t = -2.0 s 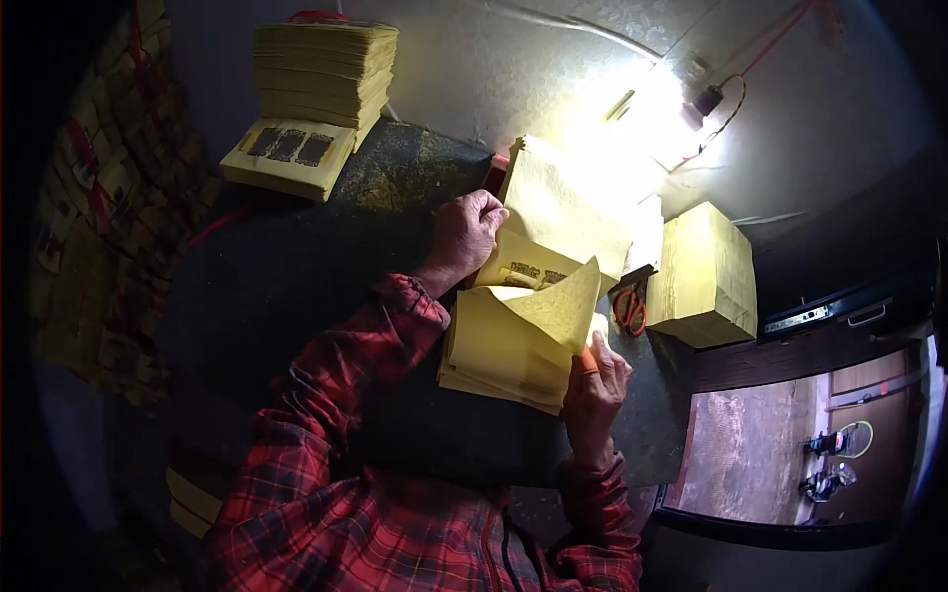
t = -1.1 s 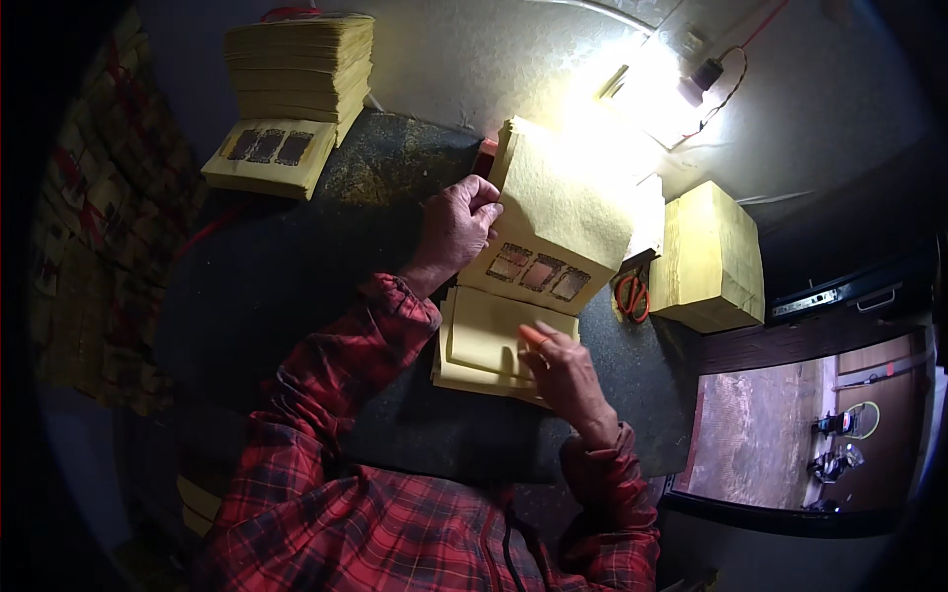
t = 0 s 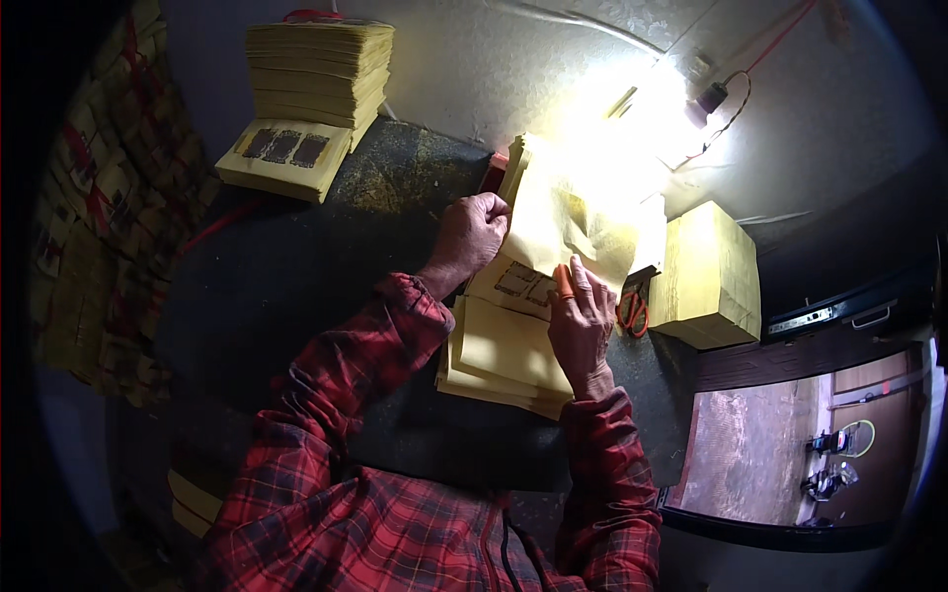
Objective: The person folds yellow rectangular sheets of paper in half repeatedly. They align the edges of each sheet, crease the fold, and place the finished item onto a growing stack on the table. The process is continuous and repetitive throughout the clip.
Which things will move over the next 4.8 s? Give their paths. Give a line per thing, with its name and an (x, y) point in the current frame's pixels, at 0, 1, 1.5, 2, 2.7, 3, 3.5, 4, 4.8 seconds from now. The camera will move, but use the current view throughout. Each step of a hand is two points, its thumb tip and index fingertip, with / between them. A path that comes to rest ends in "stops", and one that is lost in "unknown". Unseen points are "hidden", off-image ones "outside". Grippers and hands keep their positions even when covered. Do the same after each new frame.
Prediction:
yellow paper sheet: (566, 237) (508, 343) (508, 343) (508, 343) hidden hidden hidden hidden hidden
yellow paper sheet: hidden (571, 236) (554, 237) (546, 291) (509, 346) (506, 335) (512, 341) hidden hidden
yellow paper sheet: hidden hidden hidden hidden (567, 233) (567, 233) (566, 247) (501, 339) hidden
left hand: (509, 218)/(506, 215) (514, 213)/(506, 216) (511, 206)/(507, 221) (512, 212)/(505, 217) (512, 199)/(507, 204) (516, 204)/(510, 207) (512, 232)/(503, 224) (464, 350)/(459, 321) (482, 390)/(472, 336)
right hand: (554, 293)/(562, 269) (514, 373)/(510, 354) (580, 239)/(589, 222) (569, 317)/(573, 299) (550, 376)/(557, 353) (514, 363)/(529, 316) (577, 299)/(575, 276) (530, 334)/(540, 276) (542, 304)/(560, 249)

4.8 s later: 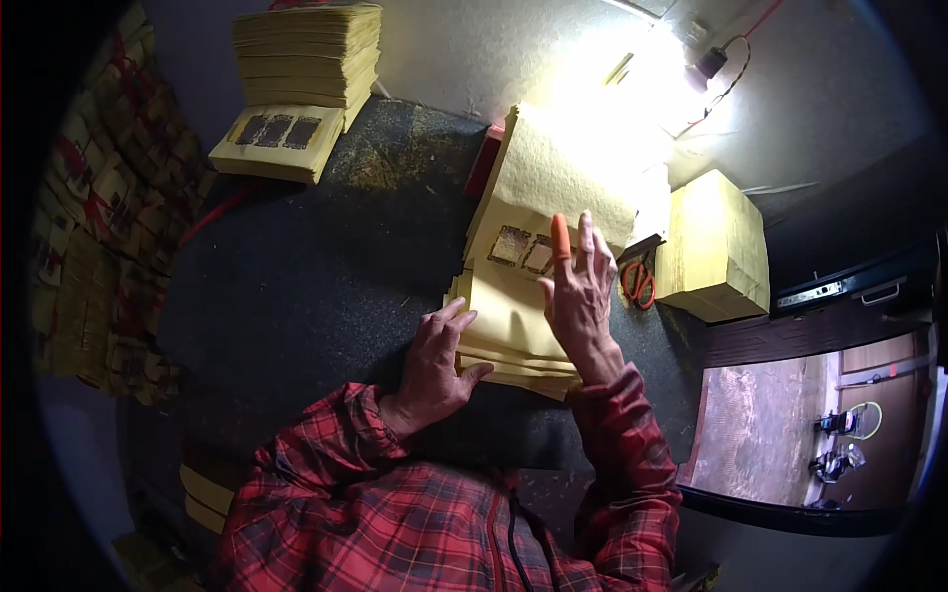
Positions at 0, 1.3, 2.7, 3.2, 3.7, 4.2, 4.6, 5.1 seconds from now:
yellow paper sheet: hidden hidden (561, 201) (560, 249) (523, 307) hidden hidden hidden
yellow paper sheet: hidden hidden hidden hidden (562, 206) (509, 298) (515, 297) hidden
yellow paper sheet: hidden hidden hidden hidden hidden (522, 195) (550, 210) (505, 305)
left hand: (486, 367)/(474, 311) (503, 223)/(496, 230) (478, 337)/(477, 287) (489, 256)/(478, 237) (488, 288)/(482, 271) outside outside outside
right hand: (545, 277)/(561, 218) (556, 310)/(552, 284) (562, 271)/(567, 222) (570, 297)/(570, 278) (565, 235)/(571, 195) (542, 355)/(535, 327) (576, 235)/(578, 205) (543, 301)/(545, 248)

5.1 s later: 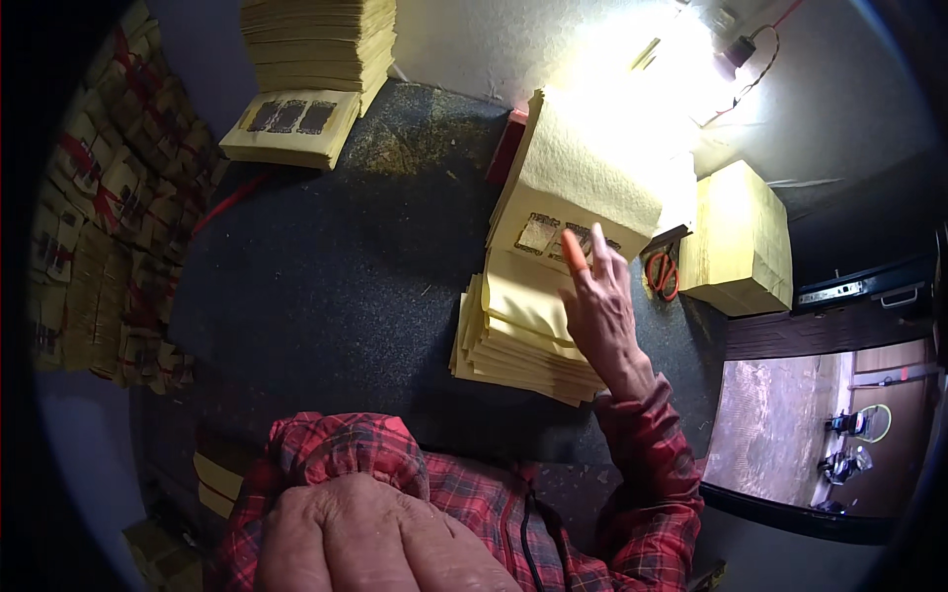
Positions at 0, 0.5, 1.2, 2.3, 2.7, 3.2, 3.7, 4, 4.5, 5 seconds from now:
yellow paper sheet: (587, 189) (544, 298) hidden hidden hidden hidden hidden hidden hidden hidden
yellow paper sheet: hidden (585, 189) (565, 263) hidden hidden hidden hidden hidden hidden hidden
yellow paper sheet: hidden hidden hidden (547, 295) (563, 282) (582, 282) (425, 200) (558, 230) (537, 306) (546, 310)
yellow paper sheet: hidden hidden hidden (582, 189) (582, 189) (582, 189) (582, 189) (582, 189) (582, 189) (576, 209)
left hand: outside (504, 336)/(487, 295) (517, 310)/(500, 261) (500, 285)/(491, 252) (522, 260)/(529, 259) (475, 219)/(496, 251) (290, 157)/(366, 154) (461, 163)/(538, 198) (493, 327)/(488, 306) (511, 345)/(507, 288)
right hand: (566, 290)/(570, 235) (580, 295)/(587, 261) (579, 319)/(580, 294) (569, 327)/(574, 307) (585, 316)/(588, 294) (624, 304)/(628, 283) (529, 349)/(545, 309) (586, 305)/(640, 253) (569, 363)/(571, 333) (605, 225)/(608, 200)

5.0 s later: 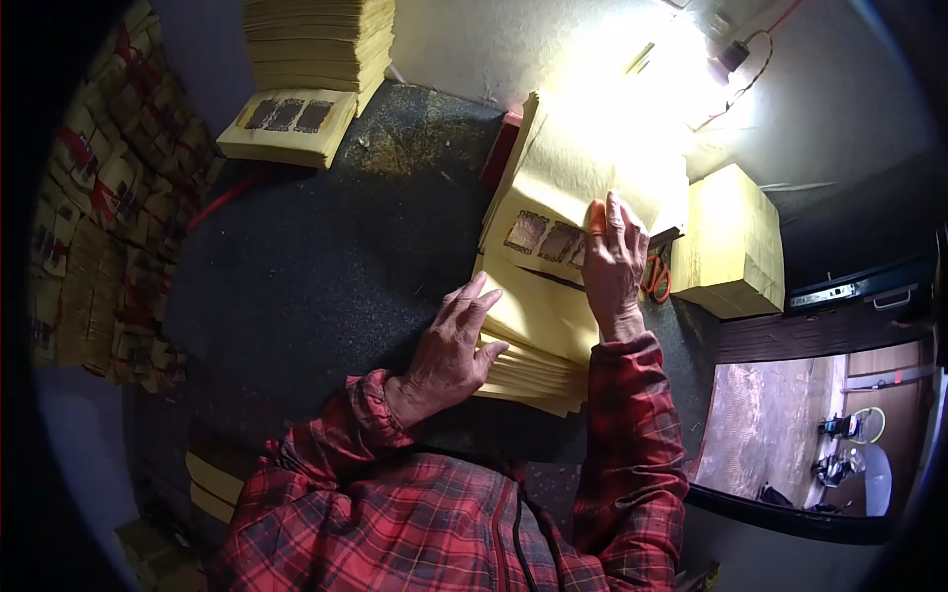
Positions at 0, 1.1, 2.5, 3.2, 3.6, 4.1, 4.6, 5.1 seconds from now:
yellow paper sheet: hidden hidden (570, 215) (530, 299) hidden hidden hidden hidden
left hand: (501, 345)/(497, 288) (460, 320)/(453, 264) (483, 344)/(474, 290) (490, 338)/(484, 288) (503, 239)/(493, 219) (522, 187)/(517, 196) (524, 183)/(515, 200) (531, 183)/(522, 192)
right hand: (596, 227)/(598, 202) (512, 338)/(515, 336) (578, 261)/(580, 245) (588, 228)/(591, 217) (590, 269)/(590, 255) (612, 233)/(628, 202) (608, 212)/(617, 196) (584, 251)/(592, 229)

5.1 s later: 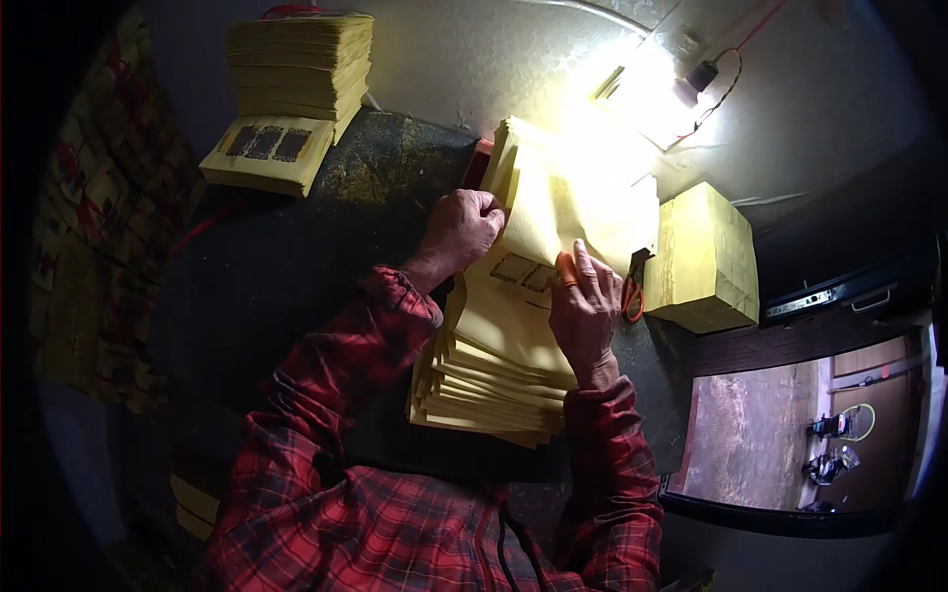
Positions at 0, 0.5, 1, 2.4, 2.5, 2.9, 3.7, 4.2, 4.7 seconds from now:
yellow paper sheet: (551, 229) (557, 232) (513, 328) hidden hidden hidden hidden hidden hidden
yellow paper sheet: hidden hidden hidden (541, 220) (546, 217) (493, 318) hidden hidden hidden
yellow paper sheet: hidden hidden hidden hidden hidden hidden (549, 214) (516, 320) (507, 321)
left hand: (505, 211)/(496, 219) (507, 210)/(496, 222) (504, 195)/(491, 211) (473, 364)/(476, 320) (475, 365)/(475, 316) (472, 359)/(457, 299) (473, 364)/(458, 306) stops
right hand: (557, 275)/(565, 254) (561, 262)/(564, 251) (515, 376)/(511, 357) (554, 242)/(557, 209) (559, 253)/(557, 233) (516, 345)/(506, 305) (526, 307)/(531, 245) (527, 372)/(518, 349) (557, 259)/(559, 246)

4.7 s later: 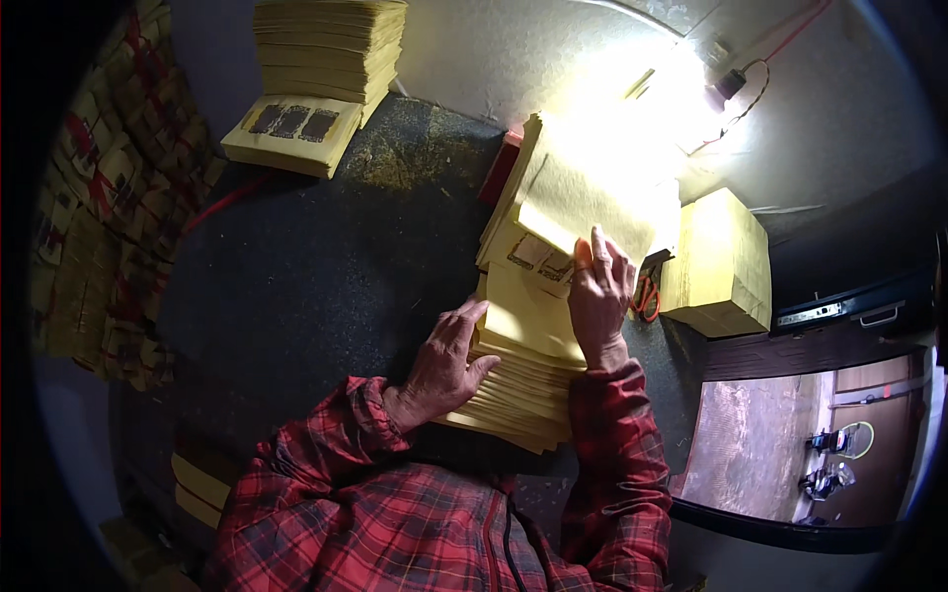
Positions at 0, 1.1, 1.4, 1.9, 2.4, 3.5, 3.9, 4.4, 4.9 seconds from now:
yellow paper sheet: hidden (580, 205) (569, 217) (524, 302) hidden hidden hidden hidden hidden
yellow paper sheet: hidden hidden hidden (575, 203) (532, 316) hidden hidden hidden hidden
yellow paper sheet: hidden hidden hidden hidden hidden (567, 216) (525, 301) hidden hidden
yellow paper sheet: hidden hidden hidden hidden hidden hidden (573, 211) (571, 242) (573, 247)
left hand: (494, 361)/(483, 301) (496, 362)/(485, 303) (498, 364)/(484, 305) (497, 362)/(483, 300) (493, 369)/(475, 301) (493, 364)/(479, 299) (494, 370)/(480, 307) (498, 371)/(484, 305) (494, 334)/(476, 273)
right hand: (583, 254)/(585, 241) (547, 311)/(559, 251) (586, 250)/(589, 228) (555, 275)/(569, 217) (538, 377)/(531, 357) (583, 232)/(588, 214) (536, 344)/(533, 317) (568, 294)/(569, 279) (539, 307)/(560, 258)

